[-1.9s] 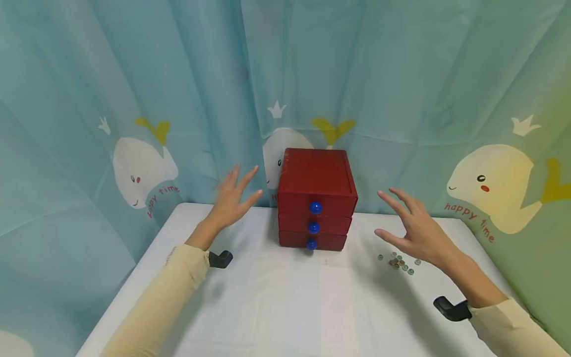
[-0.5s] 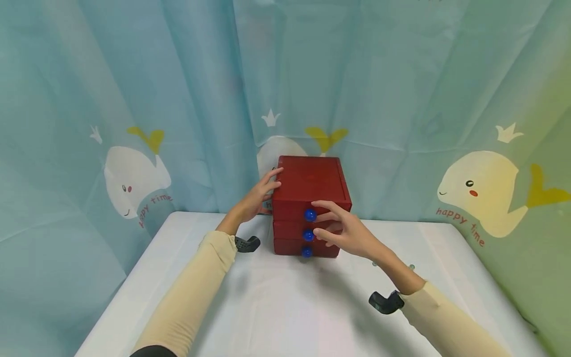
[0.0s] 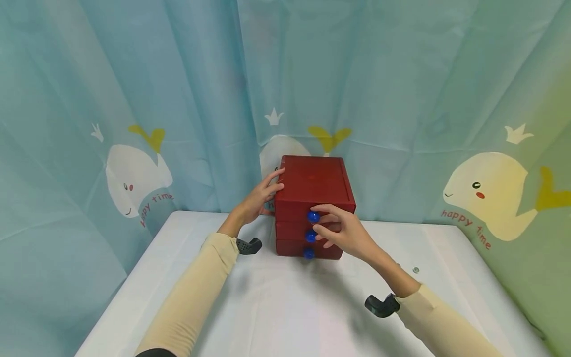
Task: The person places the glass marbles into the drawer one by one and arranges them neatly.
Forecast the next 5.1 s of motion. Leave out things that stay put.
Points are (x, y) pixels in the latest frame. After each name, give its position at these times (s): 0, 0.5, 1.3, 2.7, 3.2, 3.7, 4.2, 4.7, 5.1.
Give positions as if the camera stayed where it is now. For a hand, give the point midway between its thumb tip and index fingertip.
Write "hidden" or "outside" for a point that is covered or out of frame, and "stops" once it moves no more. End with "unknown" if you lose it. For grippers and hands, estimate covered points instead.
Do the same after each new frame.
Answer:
red drawer with blue knob: (313, 212) (314, 212) (314, 212) (315, 223) (316, 227) (316, 231) (316, 238) (316, 242) (316, 244)
right hand: (313, 221) (312, 220) (313, 220) (314, 243) (315, 252) (315, 261) (316, 273) (316, 282) (317, 284)

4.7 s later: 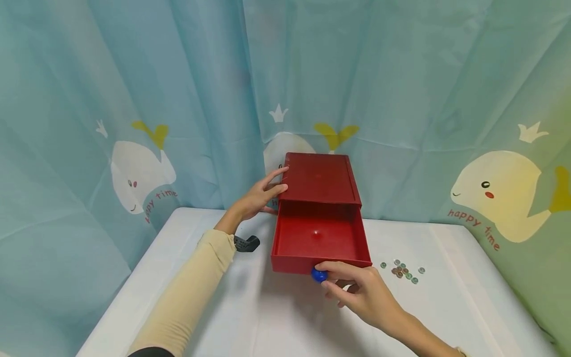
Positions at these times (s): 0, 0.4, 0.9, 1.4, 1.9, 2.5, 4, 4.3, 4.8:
right hand: (321, 282) (322, 284) (322, 287) (346, 296) (390, 285) (415, 250) (423, 271) stops

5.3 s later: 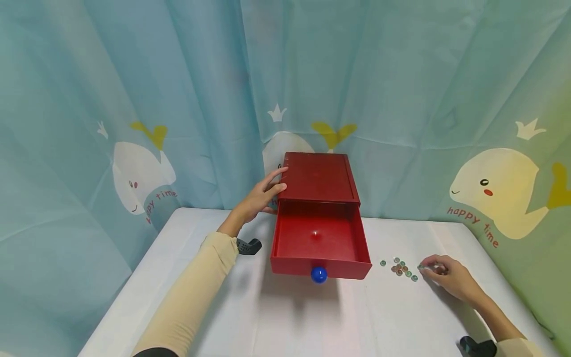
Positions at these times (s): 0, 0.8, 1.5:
green glass marble: (420, 268) (424, 250) (426, 212)
right hand: (423, 271) (426, 254) (430, 217)

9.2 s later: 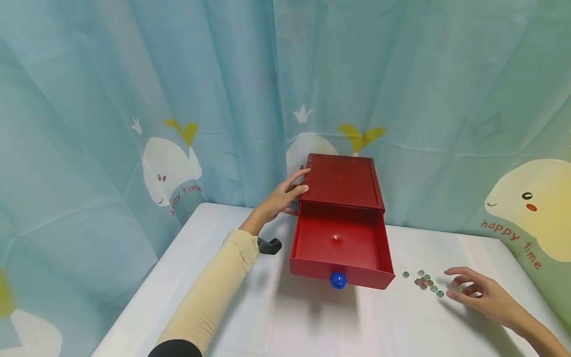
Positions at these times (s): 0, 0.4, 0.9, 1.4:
right hand: (449, 284) (445, 293) (442, 297) (443, 297)

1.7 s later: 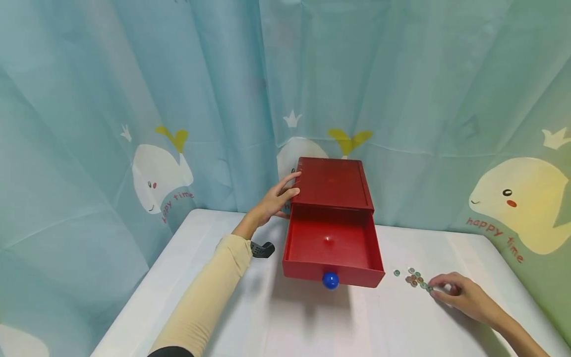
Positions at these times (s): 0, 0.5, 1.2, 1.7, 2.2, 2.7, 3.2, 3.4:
green glass marble: (430, 289) (431, 289) (433, 276) (440, 248) (442, 212) (436, 196) (420, 192) (408, 190)
right hand: (433, 293) (434, 293) (437, 281) (442, 252) (446, 218) (440, 203) (423, 197) (411, 196)

